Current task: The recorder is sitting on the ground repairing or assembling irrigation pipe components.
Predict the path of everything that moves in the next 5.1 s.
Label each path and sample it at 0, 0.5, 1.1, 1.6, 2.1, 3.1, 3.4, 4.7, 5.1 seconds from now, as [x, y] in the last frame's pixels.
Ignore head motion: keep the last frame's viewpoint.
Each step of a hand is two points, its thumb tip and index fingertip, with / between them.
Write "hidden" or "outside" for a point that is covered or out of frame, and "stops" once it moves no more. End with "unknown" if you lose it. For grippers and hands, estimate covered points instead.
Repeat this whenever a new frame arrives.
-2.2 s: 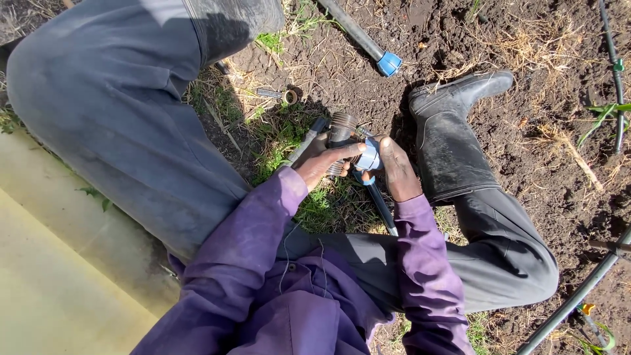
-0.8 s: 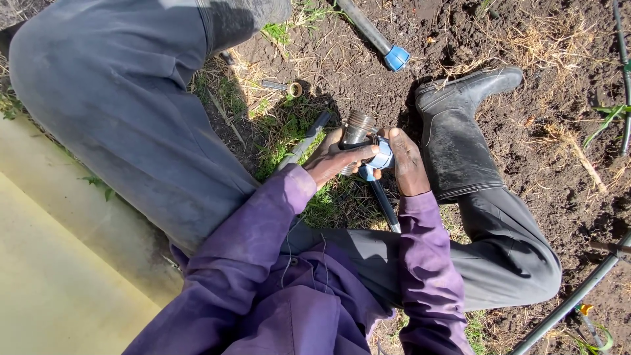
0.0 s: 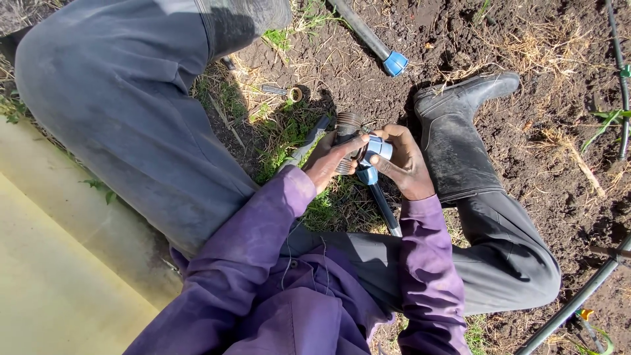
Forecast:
blue compression nut: [377, 152] [379, 153] [369, 139] [370, 142] [369, 146] [373, 149] [370, 150] [370, 153] [365, 155]
right hand: [375, 154]/[380, 133] [385, 142]/[381, 132] [378, 141]/[377, 124] [381, 132]/[366, 134] [384, 134]/[372, 139] [374, 151]/[376, 137] [385, 142]/[374, 138] [369, 146]/[363, 140] [373, 146]/[359, 141]

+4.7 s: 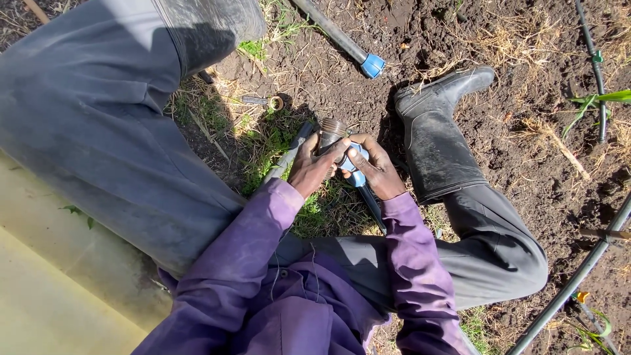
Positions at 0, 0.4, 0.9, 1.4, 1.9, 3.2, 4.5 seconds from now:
black threaded tee fitting: [329, 142] [328, 141] [328, 137] [324, 131] [345, 146] [335, 152] [334, 133]
blue compression nut: [353, 158] [348, 160] [339, 147] [343, 146] [356, 162] [354, 155] [364, 141]
left hand: [345, 146]/[334, 141] [348, 145]/[338, 141] [324, 129]/[330, 132] [325, 127]/[325, 128] [359, 157]/[343, 131] [333, 137]/[328, 132] [338, 137]/[328, 126]
right hand: [351, 151]/[345, 145] [355, 150]/[342, 147] [363, 150]/[349, 146] [366, 142]/[350, 143] [368, 140]/[345, 155] [371, 137]/[370, 147] [359, 158]/[367, 131]

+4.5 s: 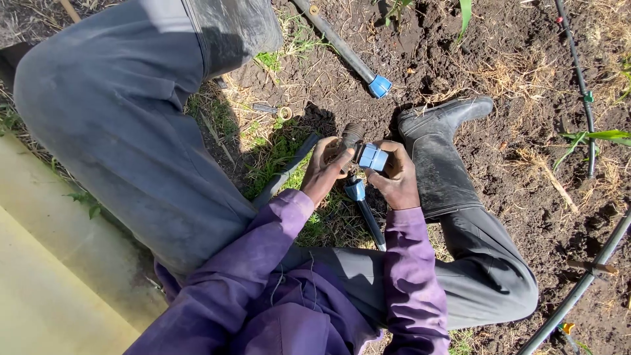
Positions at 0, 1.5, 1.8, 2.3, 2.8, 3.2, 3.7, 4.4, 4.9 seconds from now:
black threaded tee fitting: [344, 148] [341, 154] [336, 161] [340, 158] [356, 164] [342, 156] [354, 154] [346, 169] [349, 160]
blue compression nut: [373, 158] [366, 174] [357, 196] [365, 178] [381, 175] [367, 175] [374, 181] [373, 185] [372, 191]
left hand: [349, 151]/[338, 141] [356, 160]/[335, 134] [353, 155]/[347, 140] [347, 154]/[336, 133] [342, 155]/[340, 151] [349, 153]/[335, 135] [356, 168]/[352, 137] [341, 147]/[343, 150] [356, 168]/[346, 141]
right hand: [367, 173]/[377, 149] [368, 179]/[368, 160] [356, 189]/[347, 175] [371, 170]/[365, 163] [383, 166]/[377, 158] [363, 176]/[368, 160] [373, 166]/[369, 162] [362, 180]/[361, 165] [373, 168]/[362, 167]

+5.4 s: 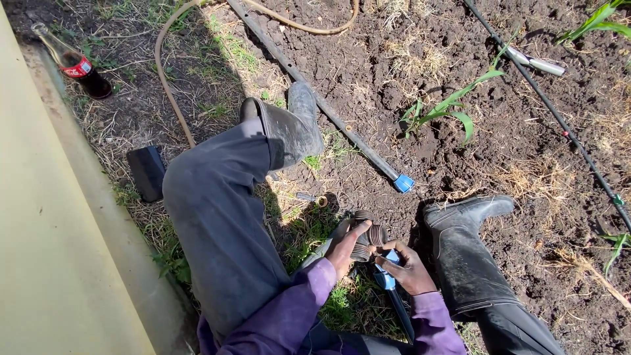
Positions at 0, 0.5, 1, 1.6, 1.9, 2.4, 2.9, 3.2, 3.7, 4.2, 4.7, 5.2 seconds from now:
black threaded tee fitting: [364, 235] [364, 231] [362, 234] [351, 230] [342, 220] [308, 188] [307, 189] [314, 192] [329, 205] [332, 208] [342, 213] [361, 230]
blue compression nut: [387, 261] [357, 280] [357, 278] [347, 284] [352, 270] stops
off-white grip ring: [321, 201] [321, 201] [321, 201] [321, 201] [325, 201] [330, 202] [335, 202] [357, 202] [413, 202] [529, 295] [502, 290] [401, 229]
left hand: [367, 224]/[366, 224] [375, 230]/[374, 226] [376, 231]/[377, 230] [368, 223]/[365, 224] [349, 209]/[353, 212] [307, 181]/[309, 175] [305, 181]/[309, 176] [315, 182]/[319, 178] [331, 197]/[327, 190] [332, 202]/[336, 199] [335, 200]/[348, 199] [363, 220]/[370, 221]
right hand: [378, 263]/[380, 252] [358, 267]/[353, 268] [359, 291]/[355, 261] [353, 290]/[353, 268] [353, 290]/[353, 269] [377, 245]/[368, 249] [332, 207]/[330, 202] [343, 195]/[335, 196] [414, 218]/[428, 217] [467, 265]/[491, 260] [452, 257]/[481, 253] [410, 239]/[409, 235]

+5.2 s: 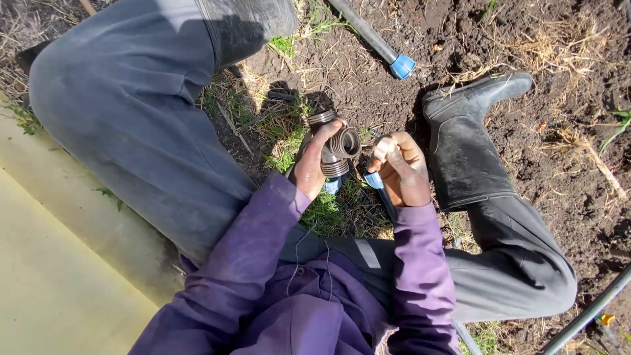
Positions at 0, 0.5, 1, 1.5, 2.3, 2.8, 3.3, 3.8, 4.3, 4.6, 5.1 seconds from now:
black threaded tee fitting: [333, 143] [337, 152] [334, 151] [332, 148] [326, 145] [327, 148] [319, 138] [305, 121] [290, 124] stops
blue compression nut: [331, 184] [331, 184] [331, 184] [331, 184] [331, 184] [331, 184] [331, 184] [331, 184] [325, 190] [354, 146] [345, 149]
off-white grip ring: [385, 149] [367, 159] [362, 156] [358, 156] [349, 152] [350, 152] [365, 147] [345, 171] [337, 180] [360, 172] [417, 153]
left hand: [334, 130]/[344, 130] [346, 145]/[342, 141] [347, 146]/[315, 129] [348, 148]/[316, 126] [338, 135]/[302, 125] [337, 135]/[324, 124] [329, 126]/[294, 116] [306, 116]/[280, 118] [302, 123]/[290, 126] [346, 131]/[338, 118] [336, 126]/[351, 136]
right hand: [394, 150]/[392, 145] [367, 157]/[377, 154] [368, 163]/[367, 149] [355, 165]/[357, 149] [348, 163]/[357, 155] [345, 167]/[360, 151] [369, 154]/[382, 147] [325, 171]/[330, 169] [330, 187]/[325, 180] [357, 156]/[368, 160] [406, 151]/[402, 137]

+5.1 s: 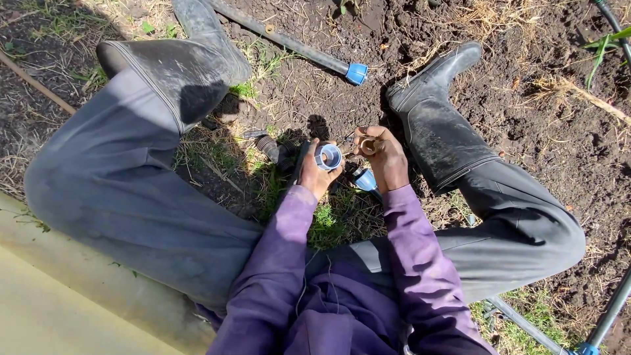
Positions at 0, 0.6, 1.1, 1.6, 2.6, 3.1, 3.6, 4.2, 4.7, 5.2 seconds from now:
blue compression nut: [328, 157] [329, 157] [332, 159] [331, 159] [340, 149] [339, 147] [338, 146] [333, 152] stops
off-white grip ring: [369, 146] [330, 157] [333, 159] [332, 160] [339, 151] [338, 149] [337, 149] hidden hidden hidden
left hand: [315, 139]/[332, 144] [317, 141]/[334, 144] [319, 139]/[333, 146] [317, 138]/[333, 144] [336, 152]/[333, 133] [335, 152]/[332, 132] [336, 154]/[333, 130] [335, 161]/[332, 137] [332, 163]/[333, 139] [334, 157]/[332, 137]
right hand: [379, 144]/[372, 132] [329, 168]/[338, 134] [337, 162]/[348, 153] [329, 167]/[338, 153] [343, 150]/[353, 146] [341, 149]/[350, 144] [340, 149]/[345, 143] [339, 155]/[347, 149] stops

